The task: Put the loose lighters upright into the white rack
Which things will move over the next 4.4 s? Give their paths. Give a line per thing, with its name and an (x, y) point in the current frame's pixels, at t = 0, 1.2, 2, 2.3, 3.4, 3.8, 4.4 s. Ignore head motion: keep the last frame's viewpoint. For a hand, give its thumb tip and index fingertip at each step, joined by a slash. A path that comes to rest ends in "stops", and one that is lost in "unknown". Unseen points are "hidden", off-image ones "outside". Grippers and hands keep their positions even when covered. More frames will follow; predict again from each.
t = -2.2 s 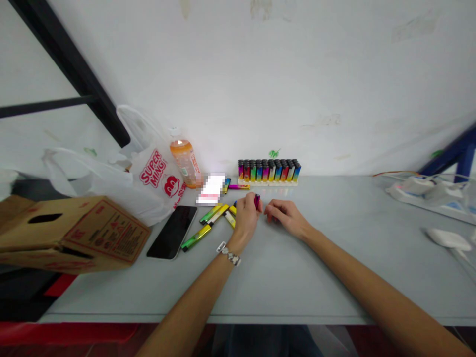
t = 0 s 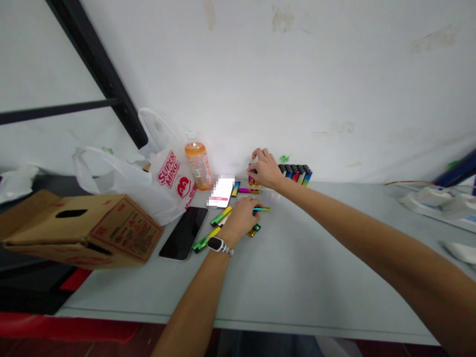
blue and gold lighter: (261, 209) (294, 207) (299, 211) (298, 211) (300, 198) (284, 178) (280, 179)
left hand: (256, 214)/(263, 209) (291, 210)/(280, 192) (282, 209)/(283, 209) (285, 212)/(283, 215) (274, 213)/(277, 215) (271, 205)/(274, 208) (262, 192)/(272, 196)
right hand: (249, 171)/(249, 173) (289, 193)/(281, 212) (292, 197)/(289, 218) (293, 197)/(289, 216) (286, 188)/(285, 193) (278, 175)/(278, 173) (279, 177)/(277, 173)

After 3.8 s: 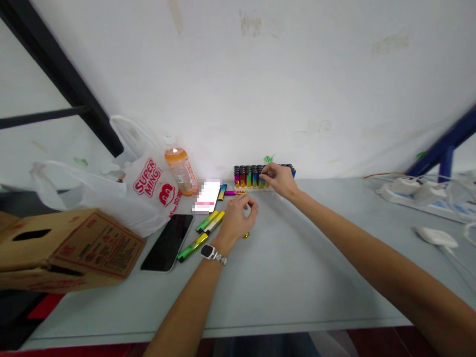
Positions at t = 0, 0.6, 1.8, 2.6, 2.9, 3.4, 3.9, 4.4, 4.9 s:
gold lighter: (246, 235) (246, 235) (270, 201) (276, 207) (276, 207) (275, 207) (269, 201) (254, 179) (253, 180)
left hand: (253, 207)/(256, 210) (243, 195)/(255, 198) (234, 193)/(245, 198) (246, 198)/(253, 204) (249, 199)/(254, 204) (252, 202)/(256, 207) (260, 216)/(260, 209) (258, 217)/(262, 214) (256, 214)/(261, 211)
right hand: (260, 176)/(260, 175) (262, 178)/(260, 174) (263, 201)/(264, 205) (267, 205)/(272, 216) (264, 204)/(272, 217) (269, 208)/(271, 217) (265, 201)/(266, 200) (253, 176)/(251, 173) (252, 176)/(252, 174)

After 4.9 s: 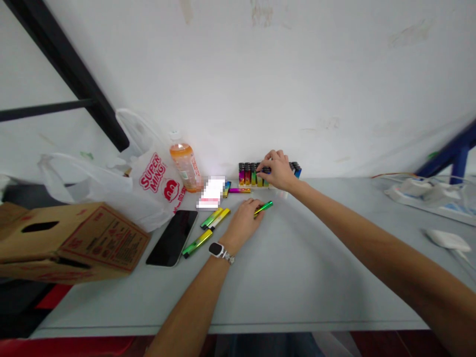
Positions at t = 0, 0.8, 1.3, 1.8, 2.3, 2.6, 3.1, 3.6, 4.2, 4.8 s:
green and gold lighter: (263, 207) (262, 201) (260, 199) (288, 189) (284, 203) (284, 204) (282, 200) (284, 202) (284, 188) (277, 178)
left hand: (262, 212)/(267, 209) (264, 206)/(265, 204) (264, 203)/(262, 200) (262, 204)/(264, 202) (266, 211)/(270, 204) (266, 213)/(270, 205) (268, 211)/(272, 210) stops
right hand: (258, 173)/(258, 171) (259, 171)/(259, 170) (265, 174)/(262, 169) (279, 187)/(279, 192) (284, 190)/(282, 213) (283, 193)/(282, 213) (272, 196)/(276, 207) (274, 199)/(278, 208) (280, 186)/(280, 182) (277, 176)/(275, 174)

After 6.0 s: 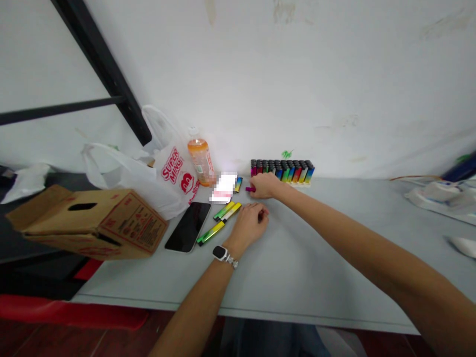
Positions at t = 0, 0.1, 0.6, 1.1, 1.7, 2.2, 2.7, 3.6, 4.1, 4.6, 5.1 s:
magenta and gold lighter: (253, 189) (256, 191) (289, 202) (292, 198) (295, 200) (292, 196) (299, 175) (291, 177) stops
blue and gold lighter: (238, 184) (238, 184) (238, 184) (238, 184) (238, 184) (238, 184) (238, 184) (238, 184) (238, 184) (249, 188) (264, 193)
green and gold lighter: (211, 233) (211, 233) (211, 233) (211, 233) (211, 233) (211, 233) (211, 233) (211, 233) (211, 233) (216, 237) (261, 210)
green and gold lighter: (224, 210) (224, 210) (224, 210) (224, 210) (224, 210) (224, 210) (224, 210) (224, 210) (224, 210) (235, 214) (258, 209)
silver and gold lighter: (231, 211) (231, 211) (231, 211) (231, 211) (231, 211) (231, 211) (231, 211) (231, 211) (231, 211) (242, 211) (296, 212)
left hand: (264, 216)/(268, 217) (263, 215)/(268, 215) (270, 203)/(275, 203) (277, 205)/(280, 208) (278, 207)/(281, 209) (279, 207)/(282, 210) (278, 207)/(283, 208) (277, 207)/(282, 209) (255, 226)/(251, 209) (266, 236)/(261, 213) (293, 216)/(300, 219)
right hand: (252, 194)/(255, 189) (255, 194)/(258, 191) (284, 189)/(285, 201) (284, 197)/(288, 205) (287, 196)/(289, 207) (285, 193)/(287, 198) (297, 173)/(296, 168) (296, 174)/(293, 166) (248, 196)/(243, 185) (250, 203)/(246, 197) (300, 202)/(295, 199)

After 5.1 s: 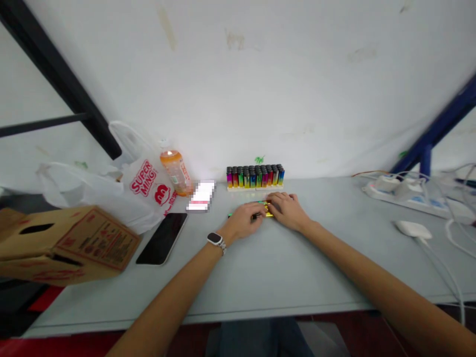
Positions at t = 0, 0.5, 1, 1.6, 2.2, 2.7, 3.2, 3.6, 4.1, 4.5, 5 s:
blue and gold lighter: (241, 198) (255, 201) (272, 190) (268, 197) (266, 199) (265, 197) (266, 198) (259, 195) (240, 179) stops
green and gold lighter: (234, 215) (248, 213) (248, 213) (248, 213) (248, 213) (248, 213) (248, 213) (243, 213) (239, 213) (238, 210) (240, 196)
green and gold lighter: (231, 215) (254, 207) stops
left hand: (261, 217)/(267, 219) (242, 199)/(248, 203) (242, 197)/(249, 201) (247, 199)/(253, 204) (248, 201)/(254, 205) (246, 201)/(252, 204) (246, 200)/(253, 204) (246, 215)/(247, 207) (238, 216)/(240, 213) (239, 214)/(236, 212) (244, 197)/(243, 198)
right hand: (268, 204)/(265, 202) (257, 202)/(258, 199) (264, 184)/(265, 190) (268, 181)/(264, 202) (266, 187)/(261, 204) (254, 191)/(260, 197) (257, 194)/(261, 201) (251, 193)/(249, 190) (236, 177)/(233, 176) (237, 176)/(238, 177) (240, 183)/(237, 197)

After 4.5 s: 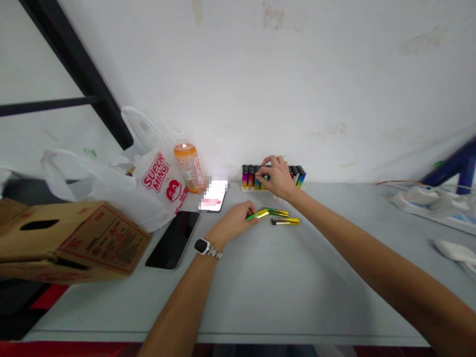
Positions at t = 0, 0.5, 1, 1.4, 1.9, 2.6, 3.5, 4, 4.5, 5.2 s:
green and gold lighter: (257, 214) (264, 201) (285, 204) (290, 204) (292, 205) (291, 204) (256, 180) (250, 182) (252, 180) (255, 181)
green and gold lighter: (277, 211) (277, 211) (277, 211) (277, 211) (277, 211) (277, 211) (273, 213) (267, 213) (265, 209) (268, 209)
left hand: (259, 220)/(256, 216) (270, 202)/(267, 203) (276, 212)/(279, 198) (272, 211)/(274, 211) (272, 210)/(274, 212) (272, 212)/(275, 213) (268, 217)/(272, 214) (262, 219)/(259, 216) (266, 202)/(260, 201) (268, 195)/(271, 214)
right hand: (258, 177)/(258, 177) (268, 186)/(260, 201) (275, 202)/(275, 216) (281, 199)/(281, 214) (280, 198)/(283, 216) (281, 198)/(281, 213) (254, 180)/(251, 175) (248, 177)/(248, 176) (254, 181)/(252, 172) (273, 203)/(273, 213)

